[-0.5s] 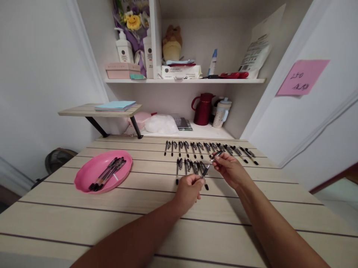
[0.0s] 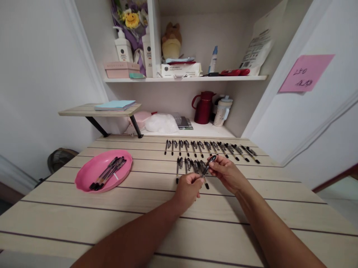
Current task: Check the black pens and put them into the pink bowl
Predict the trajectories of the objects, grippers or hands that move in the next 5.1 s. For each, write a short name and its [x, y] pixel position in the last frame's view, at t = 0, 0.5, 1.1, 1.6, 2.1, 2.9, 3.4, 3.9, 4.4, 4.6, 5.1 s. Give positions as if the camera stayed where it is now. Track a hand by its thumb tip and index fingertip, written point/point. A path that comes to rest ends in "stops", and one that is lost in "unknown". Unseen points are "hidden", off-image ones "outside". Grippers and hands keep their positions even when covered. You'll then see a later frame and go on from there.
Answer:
black pen: [204, 173] [200, 173] [183, 149] [111, 162] hidden hidden hidden hidden hidden hidden hidden
black pen: [205, 180] [205, 180] [205, 180] [205, 180] [205, 180] [196, 166] [190, 187] [190, 190] [200, 178] stops
clear and black pen cap: [212, 159] [208, 164] [187, 142] [116, 157] hidden hidden hidden hidden hidden hidden hidden
left hand: [204, 180]/[204, 183] [202, 179]/[205, 182] [180, 156]/[182, 155] [109, 165]/[110, 167] unknown
right hand: [209, 164]/[208, 161] [205, 169]/[204, 168] [219, 159]/[219, 161] [215, 164]/[216, 165] [212, 168]/[215, 174] [199, 175]/[203, 181] [211, 169]/[213, 162] [213, 170]/[212, 166] [210, 164]/[208, 162] [207, 167]/[206, 166] [206, 169]/[204, 169]

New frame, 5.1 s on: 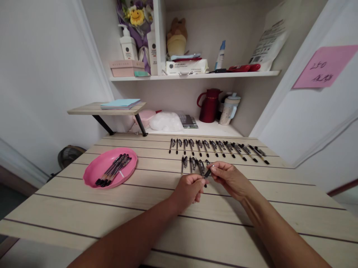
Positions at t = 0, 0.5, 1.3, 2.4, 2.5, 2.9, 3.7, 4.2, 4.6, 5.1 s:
black pen: [205, 177] [205, 177] [204, 176] [202, 175] [202, 175] [199, 173] [196, 170] [198, 169] [196, 169] [185, 156]
clear and black pen cap: [208, 163] [208, 163] [208, 163] [208, 163] [208, 163] [208, 163] [214, 154] [206, 158] [202, 162] [192, 152]
left hand: [205, 181]/[209, 185] [205, 181]/[210, 184] [205, 180]/[207, 186] [202, 179]/[204, 183] [202, 179]/[204, 184] [200, 176]/[201, 181] [197, 175]/[199, 178] [197, 175]/[199, 180] [196, 175]/[200, 178] [180, 160]/[183, 159]
right hand: [211, 169]/[210, 169] [212, 168]/[211, 167] [211, 168]/[210, 168] [210, 169]/[207, 166] [210, 168]/[208, 167] [214, 162]/[212, 161] [214, 154]/[218, 157] [204, 161]/[204, 158] [200, 165]/[199, 164] [216, 157]/[212, 159]

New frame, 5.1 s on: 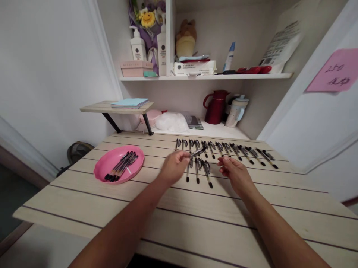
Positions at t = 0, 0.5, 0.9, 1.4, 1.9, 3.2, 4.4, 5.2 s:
black pen: [191, 156] [126, 157] hidden hidden hidden hidden hidden hidden
black pen: [207, 175] [207, 175] [207, 175] [207, 165] [197, 179] [210, 172] [208, 171] [211, 170]
clear and black pen cap: [200, 151] [130, 152] hidden hidden hidden hidden hidden hidden
left hand: [187, 159]/[189, 158] [122, 158]/[123, 160] [138, 155]/[137, 157] [203, 175]/[203, 173] [198, 167]/[197, 170] [211, 177]/[207, 179] [208, 177]/[207, 179] [212, 176]/[209, 179]
right hand: [223, 157]/[218, 160] [217, 163]/[216, 165] [216, 165]/[218, 171] [208, 174]/[211, 181] [213, 171]/[216, 164] [216, 161]/[214, 163] stops

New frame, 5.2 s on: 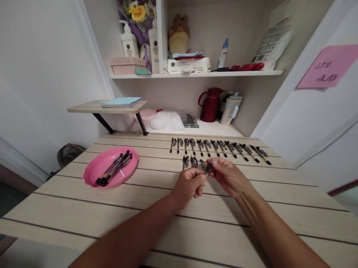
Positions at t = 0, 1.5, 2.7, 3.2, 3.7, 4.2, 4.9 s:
black pen: [205, 172] [204, 172] [196, 166] [198, 168] stops
clear and black pen cap: [203, 164] [203, 164] [203, 164] [215, 151] [212, 154] [207, 159] [205, 160]
left hand: [207, 176]/[204, 179] [205, 177]/[203, 179] [198, 171]/[196, 174] [199, 173]/[197, 175] [201, 175]/[200, 177] [200, 176]/[202, 175] [197, 174]/[201, 172]
right hand: [212, 163]/[210, 164] [211, 164]/[210, 164] [208, 161]/[210, 161] [211, 153]/[216, 157] [209, 158]/[209, 155] [204, 163]/[202, 161] [206, 159]/[202, 159]

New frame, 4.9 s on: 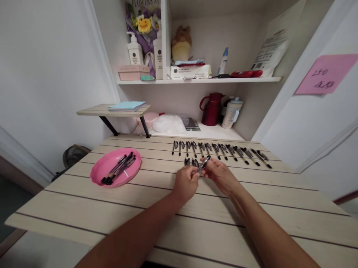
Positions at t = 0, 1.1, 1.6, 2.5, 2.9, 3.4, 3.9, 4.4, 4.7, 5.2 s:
black pen: [193, 163] [193, 163] [193, 163] [183, 155] [178, 160] [200, 169] stops
left hand: [197, 175]/[201, 173] [151, 161]/[153, 162] [199, 177]/[195, 169] [183, 158]/[181, 152] [179, 163]/[180, 159] [198, 178]/[196, 179] [198, 177]/[195, 179] [197, 175]/[194, 178] [197, 175]/[195, 177] [200, 176]/[196, 177]
right hand: [207, 161]/[203, 161] [207, 163]/[207, 167] [204, 171]/[201, 169] [193, 169]/[199, 162] [206, 173]/[204, 170] [216, 155]/[214, 157] [211, 157]/[210, 160] stops

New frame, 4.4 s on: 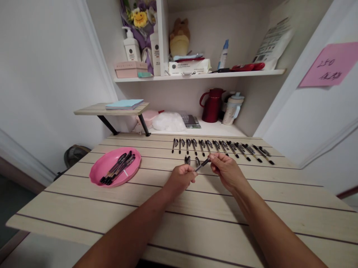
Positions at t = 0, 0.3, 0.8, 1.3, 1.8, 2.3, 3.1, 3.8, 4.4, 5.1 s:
black pen: [200, 167] [200, 166] [201, 167] [202, 166] [201, 167] [201, 166] [198, 166] [193, 162] [201, 165] [200, 165]
clear and black pen cap: [197, 161] [197, 161] [197, 161] [197, 161] [197, 161] [197, 161] [197, 161] [200, 158] [216, 149] [207, 157]
left hand: [198, 174]/[194, 177] [197, 173]/[195, 176] [200, 174]/[197, 176] [199, 174]/[196, 175] [199, 175]/[196, 174] [200, 174]/[196, 174] [197, 173]/[193, 173] [192, 167]/[192, 169] [198, 172]/[197, 175] [198, 171]/[196, 173]
right hand: [210, 156]/[210, 160] [211, 156]/[209, 160] [212, 156]/[209, 157] [210, 159]/[209, 157] [210, 159]/[211, 160] [210, 160]/[209, 158] [208, 160]/[208, 159] [200, 160]/[202, 162] [213, 151]/[212, 150] [203, 159]/[202, 159]

